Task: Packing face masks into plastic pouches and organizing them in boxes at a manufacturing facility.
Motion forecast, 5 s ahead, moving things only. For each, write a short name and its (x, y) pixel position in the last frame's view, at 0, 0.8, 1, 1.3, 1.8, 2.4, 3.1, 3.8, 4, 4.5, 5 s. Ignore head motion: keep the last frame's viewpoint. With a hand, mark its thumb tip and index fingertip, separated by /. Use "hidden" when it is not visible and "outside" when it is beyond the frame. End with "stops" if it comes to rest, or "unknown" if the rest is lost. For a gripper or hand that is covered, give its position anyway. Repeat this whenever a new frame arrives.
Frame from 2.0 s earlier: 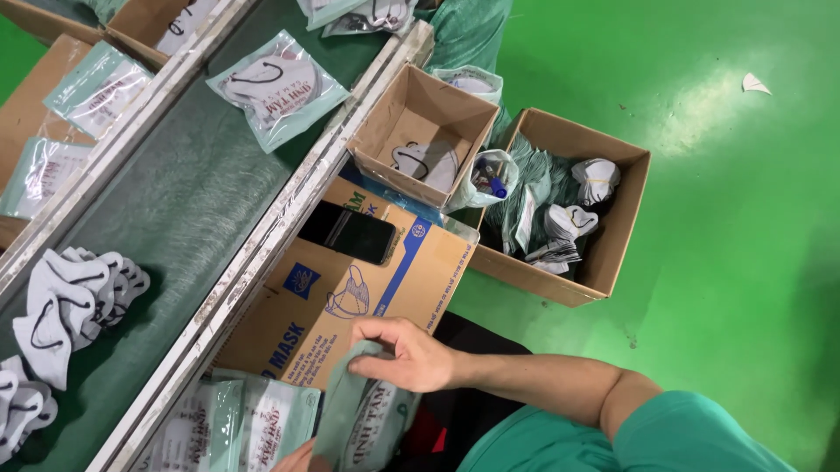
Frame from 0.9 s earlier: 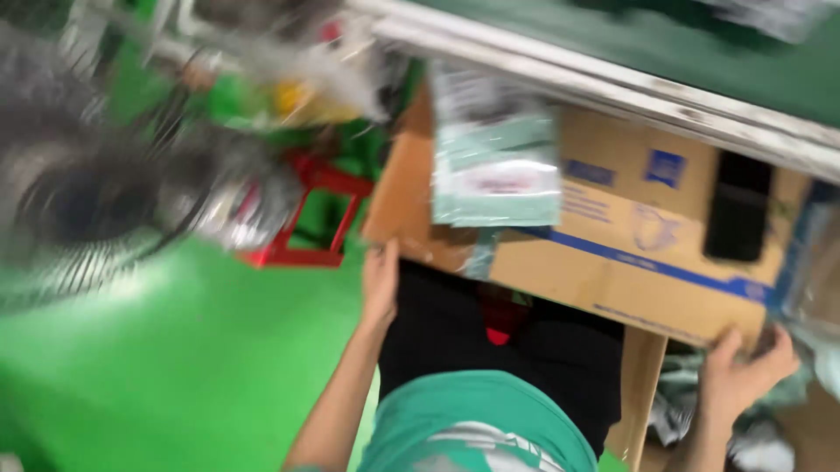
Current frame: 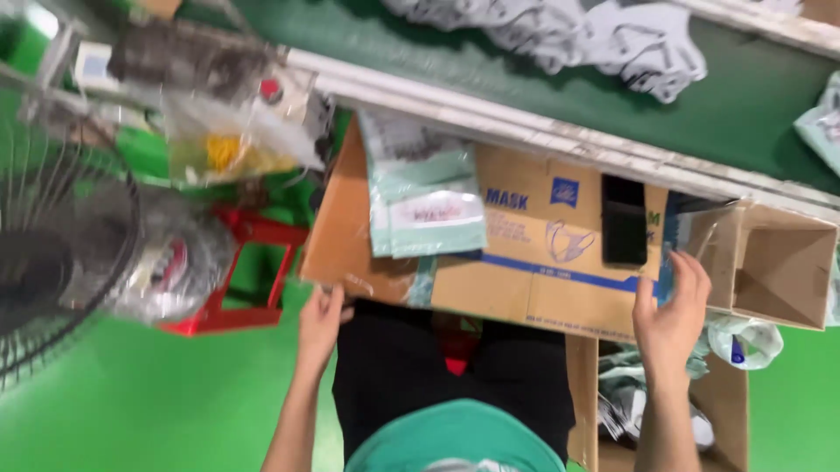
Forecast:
stack of white masks with black loops: (640, 46) (596, 110) (647, 225) (578, 256) (581, 258) (561, 208) (518, 242) (503, 221) (517, 192) (535, 195) (576, 245)
mint-green plastic pouch: (417, 157) (417, 157) (417, 157) (417, 157) (417, 157) (408, 149) (478, 179) (461, 188) (485, 192) (518, 208) (535, 245)
left hand: (340, 292)/(341, 295) (605, 209)/(633, 154) (581, 215)/(596, 181) (545, 275)/(549, 214) (551, 292)/(537, 214) (424, 184)/(424, 175) (492, 223)/(494, 214) (488, 235)/(478, 218) (513, 261)/(512, 241) (527, 308)/(517, 310) (494, 237)/(496, 225)
right hand: (638, 275)/(669, 251) (628, 139)/(613, 111) (627, 242)/(638, 202) (563, 283)/(590, 219) (536, 287)/(604, 223) (577, 216)/(573, 227) (511, 234)/(525, 224) (511, 254)/(503, 240) (533, 241)/(520, 231) (540, 248)/(544, 237) (586, 238)/(595, 226)

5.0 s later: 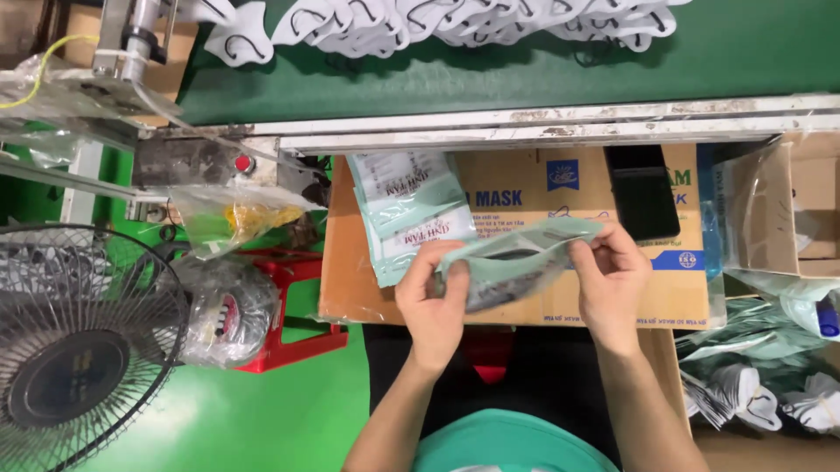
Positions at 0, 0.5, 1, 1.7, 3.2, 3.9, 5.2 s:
stack of white masks with black loops: (512, 278) (519, 292) (826, 141) hidden hidden hidden hidden
mint-green plastic pouch: (518, 262) (521, 275) (817, 126) hidden hidden hidden hidden
stack of white masks with black loops: (617, 21) (617, 21) (617, 21) (549, 124) (563, 236) (487, 265) hidden
mint-green plastic pouch: (404, 187) (404, 187) (404, 187) (404, 187) (404, 187) (428, 203) (522, 275)
left hand: (462, 266)/(460, 254) (484, 275)/(484, 269) (472, 240)/(468, 214) (529, 239)/(515, 185) (451, 236)/(449, 222) (452, 243)/(451, 234) (509, 298)/(507, 264)
right hand: (576, 244)/(583, 230) (560, 254)/(566, 258) (780, 186)/(778, 152) (573, 120)/(571, 107) (588, 230)/(583, 220) (501, 247)/(513, 239) (544, 287)/(545, 261)

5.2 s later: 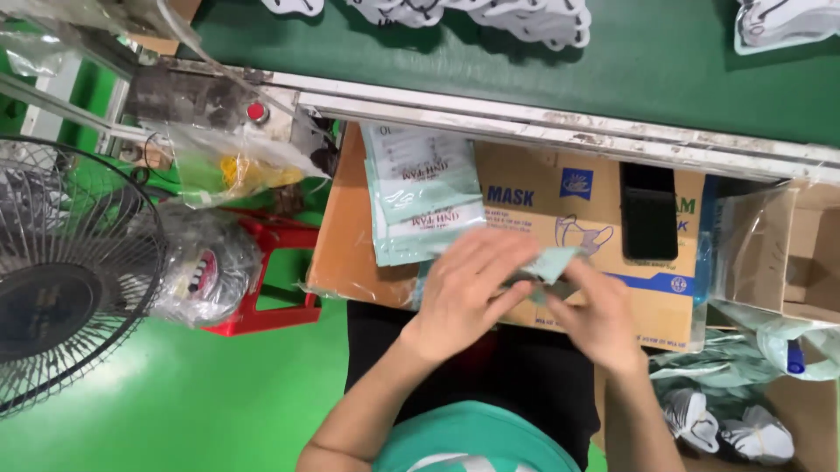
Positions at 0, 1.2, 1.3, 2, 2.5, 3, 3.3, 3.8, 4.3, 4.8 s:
stack of white masks with black loops: hidden (527, 299) (573, 284) hidden hidden hidden hidden hidden hidden hidden
mint-green plastic pouch: (541, 269) (533, 279) (585, 265) hidden hidden hidden hidden hidden hidden hidden
stack of white masks with black loops: (532, 20) (532, 20) (532, 20) outside (588, 251) (578, 259) (575, 249) (525, 213) (491, 252) (508, 238)
mint-green plastic pouch: (420, 168) (420, 168) (420, 168) (420, 168) (420, 168) (420, 168) (420, 168) (414, 169) (449, 179) (483, 182)
left hand: (526, 289)/(532, 255) (505, 252)/(506, 247) (495, 239)/(497, 227) (470, 220)/(463, 192) (561, 261)/(555, 203) (563, 310)/(548, 214) (552, 269)/(551, 209) (431, 207)/(432, 200) (466, 223)/(463, 218) (488, 247)/(480, 220)
right hand: (548, 287)/(555, 261) (563, 292)/(569, 281) (617, 287)/(624, 269) (532, 30)/(522, 12) (586, 281)/(663, 200) (557, 285)/(624, 216) (566, 280)/(609, 227) (557, 206)/(554, 201) (506, 239)/(514, 228) (536, 233)/(547, 218)

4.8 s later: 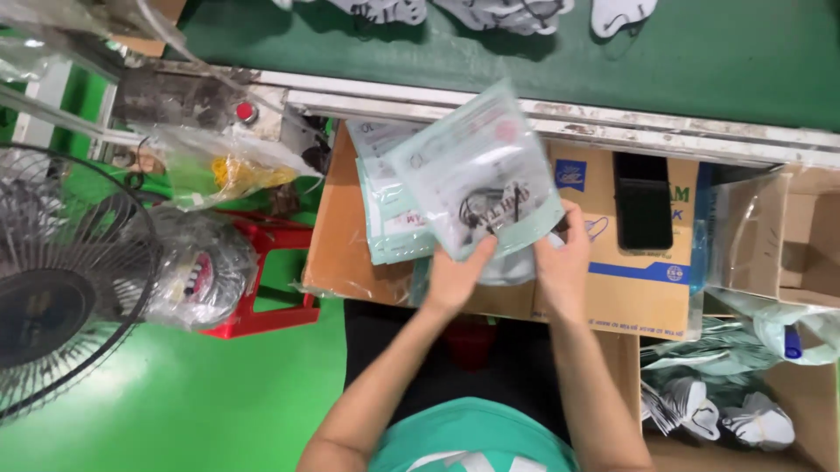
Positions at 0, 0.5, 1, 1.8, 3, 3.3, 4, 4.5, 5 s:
stack of white masks with black loops: (501, 229) (519, 190) (525, 223) (538, 292) hidden hidden hidden hidden hidden
mint-green plastic pouch: (475, 173) (515, 187) (544, 240) (541, 273) hidden hidden hidden hidden hidden
single white mask: (621, 14) (621, 14) (621, 14) (621, 14) outside hidden hidden hidden hidden
stack of white masks with black loops: (505, 13) (505, 13) (505, 13) (505, 13) (505, 13) outside (560, 236) (560, 240) (564, 252)
left hand: (483, 239)/(473, 212) (529, 280)/(531, 281) (504, 246)/(506, 232) (524, 270)/(525, 261) (458, 230)/(465, 221) (453, 226)/(458, 215) (543, 267)/(529, 201) (536, 272)/(531, 228) (550, 283)/(538, 205)
right hand: (530, 223)/(541, 208) (546, 242)/(543, 233) (581, 254)/(605, 230) (566, 260)/(569, 266) outside (503, 28)/outside (557, 268)/(615, 194) (543, 279)/(619, 201) (543, 298)/(622, 217)

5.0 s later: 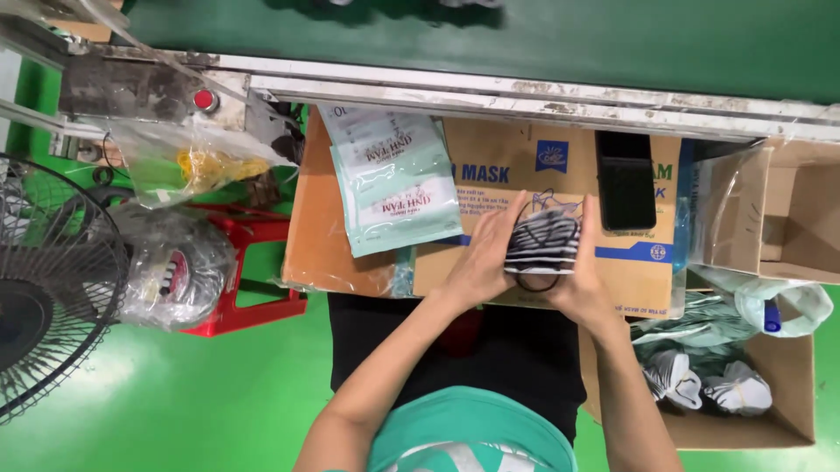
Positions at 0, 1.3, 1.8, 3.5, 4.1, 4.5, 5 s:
stack of white masks with black loops: (543, 240) (464, 223) (493, 222) (460, 288) (774, 188) hidden hidden
mint-green plastic pouch: (390, 160) (407, 172) (478, 170) (467, 280) (771, 184) hidden hidden
left hand: (529, 273)/(514, 194) (427, 205)/(427, 197) (465, 231)/(448, 199) (404, 243)/(416, 238) (399, 238)/(396, 216) (134, 187)/(120, 166) (153, 52)/(128, 21)
right hand: (523, 288)/(599, 204) (475, 215)/(482, 207) (525, 218)/(534, 199) (526, 260)/(532, 246) (533, 296)/(531, 273) (505, 249)/(501, 247) (483, 249)/(480, 245)

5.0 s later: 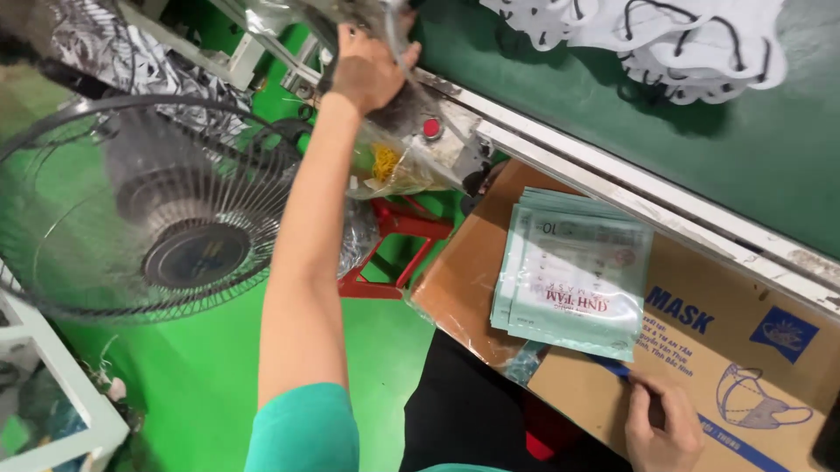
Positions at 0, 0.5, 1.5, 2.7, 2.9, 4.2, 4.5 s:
stack of white masks with black loops: (702, 50) (702, 50) (691, 173) (758, 443) (708, 402) (645, 371) (680, 345)
mint-green plastic pouch: (577, 279) (577, 279) (577, 279) (577, 279) (572, 276) (646, 301) (682, 290)
left hand: (415, 52)/(408, 16) (395, 31)/(405, 8) (633, 341)/(650, 270) (577, 361)/(595, 353) (565, 337)/(582, 327) (635, 381)/(635, 350) (655, 388)/(659, 365)
right hand: (641, 381)/(640, 376) (640, 382)/(641, 374) (767, 227)/(753, 194) (797, 457)/(819, 433) (744, 410)/(752, 388) (660, 410)/(656, 391) (716, 413)/(713, 391)

